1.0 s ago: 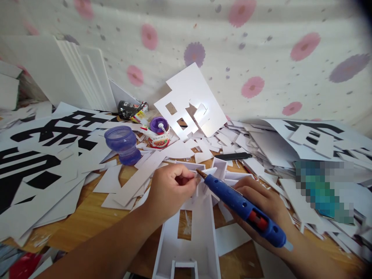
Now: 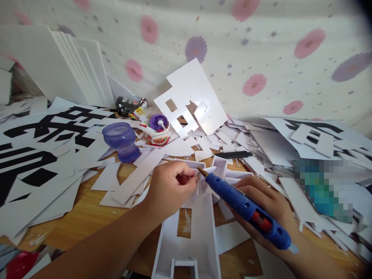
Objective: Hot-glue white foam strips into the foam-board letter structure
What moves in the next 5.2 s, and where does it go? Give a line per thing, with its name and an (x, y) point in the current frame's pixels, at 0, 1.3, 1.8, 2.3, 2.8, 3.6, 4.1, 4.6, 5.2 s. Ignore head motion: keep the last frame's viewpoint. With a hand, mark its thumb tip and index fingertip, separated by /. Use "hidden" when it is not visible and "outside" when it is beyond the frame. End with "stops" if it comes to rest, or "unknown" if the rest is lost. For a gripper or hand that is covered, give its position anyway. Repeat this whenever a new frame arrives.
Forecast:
blue hot glue gun: (244, 206) (236, 208) (236, 208) (240, 206) (242, 201) (240, 208) (254, 195) (251, 200) (242, 206)
left hand: (194, 174)/(193, 182) (193, 175)/(191, 184) (193, 174)/(191, 182) (190, 173)/(189, 181) stops
right hand: (232, 204)/(230, 202) (233, 203)/(230, 206) (235, 202)/(230, 203) (239, 198)/(234, 201) (239, 197)/(235, 197) (240, 200)/(235, 203) (237, 199)/(245, 208) (235, 203)/(239, 209) (231, 205)/(230, 206)

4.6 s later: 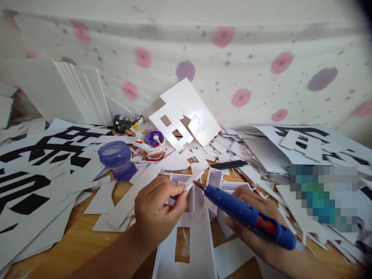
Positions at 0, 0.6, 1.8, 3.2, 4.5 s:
blue hot glue gun: (245, 214) (237, 222) (243, 205) (249, 199) (257, 196)
small white foam strip: (188, 186) (189, 185) (190, 179) (191, 179) (193, 183)
left hand: (183, 188)/(186, 195) (183, 187)/(182, 198) (182, 186)/(184, 192) (181, 186)/(187, 193) (185, 183)/(178, 187)
right hand: (230, 218)/(234, 225) (227, 221)/(226, 222) (230, 210)/(235, 213) (234, 204)/(248, 216) (239, 208)/(244, 215)

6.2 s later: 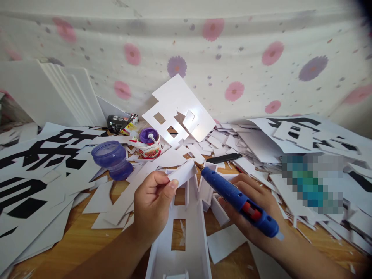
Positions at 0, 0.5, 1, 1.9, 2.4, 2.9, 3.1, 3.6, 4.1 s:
blue hot glue gun: (237, 198) (230, 199) (226, 199) (224, 201) (232, 200) (243, 201) (244, 201) (248, 203) (250, 202)
small white foam strip: (181, 174) (178, 170) (180, 172) (177, 170) (173, 166) (178, 170) (179, 172) (182, 176) (182, 176)
left hand: (174, 181)/(168, 188) (170, 176)/(164, 184) (173, 179)/(168, 186) (170, 177)/(163, 182) (167, 171)/(161, 181) (175, 172)/(165, 180) (175, 173)/(165, 183) (178, 176)/(172, 180) (177, 176)/(171, 181)
right hand: (223, 203)/(228, 203) (225, 205)/(227, 206) (225, 204)/(228, 206) (224, 204)/(226, 207) (228, 205)/(229, 206) (228, 203)/(230, 208) (228, 204)/(235, 213) (227, 203)/(237, 211) (227, 202)/(239, 214)

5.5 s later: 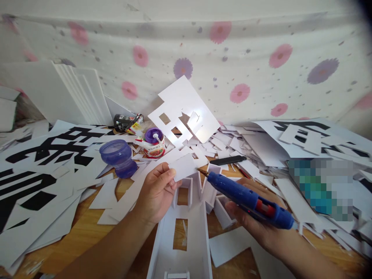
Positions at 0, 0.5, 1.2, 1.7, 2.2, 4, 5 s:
blue hot glue gun: (246, 198) (247, 199) (243, 195) (260, 176) (258, 176) (253, 181) (225, 213)
small white foam strip: (183, 167) (181, 165) (181, 165) (183, 190) (185, 205) (186, 207) (184, 208)
left hand: (178, 171)/(168, 180) (178, 169)/(168, 178) (174, 168)/(168, 176) (175, 183)/(176, 184) (182, 200)/(182, 206) (186, 202)/(181, 208) (181, 202)/(178, 207)
right hand: (229, 201)/(237, 211) (230, 203)/(235, 211) (228, 201)/(237, 211) (236, 183)/(241, 181) (236, 185)/(240, 182) (231, 190)/(235, 189) (232, 223)/(231, 225)

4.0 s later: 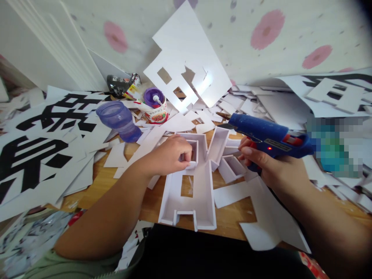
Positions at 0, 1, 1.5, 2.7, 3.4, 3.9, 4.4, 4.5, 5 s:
blue hot glue gun: (268, 137) (229, 169) (227, 170) (230, 166) (238, 164) (236, 171) (235, 166) (233, 167) (227, 172)
left hand: (190, 161)/(185, 166) (185, 161)/(183, 165) (184, 161)/(183, 166) (188, 161)/(186, 164) (185, 157)/(186, 161) (177, 154)/(182, 160) (181, 148)/(185, 151) (183, 151)/(186, 154) (183, 147)/(186, 150)
right hand: (240, 147)/(243, 147) (235, 177)/(234, 179) (232, 177)/(231, 177) (235, 173)/(234, 176) (241, 172)/(242, 174) (239, 178)/(238, 181) (238, 173)/(239, 176) (239, 175)/(236, 176) (235, 177)/(234, 179)

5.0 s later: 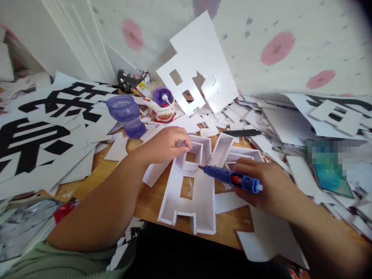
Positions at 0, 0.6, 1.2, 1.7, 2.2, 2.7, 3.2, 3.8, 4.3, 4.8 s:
blue hot glue gun: (230, 177) (224, 180) (214, 183) (199, 185) (194, 183) (197, 183) (223, 180) (341, 224) (270, 192) (286, 196)
left hand: (189, 148)/(191, 151) (186, 142)/(189, 145) (180, 133)/(183, 137) (174, 128)/(178, 132) (174, 129)/(178, 132) (174, 129)/(179, 132) (174, 129)/(177, 132) (177, 129)/(177, 131) (188, 143)/(186, 143) (190, 159)/(189, 161)
right hand: (238, 184)/(237, 186) (232, 184)/(230, 185) (223, 186)/(222, 186) (211, 190)/(210, 188) (202, 181)/(209, 187) (205, 180)/(214, 188) (222, 189)/(226, 190) (297, 222)/(297, 211) (254, 200)/(254, 197) (258, 202)/(260, 200)

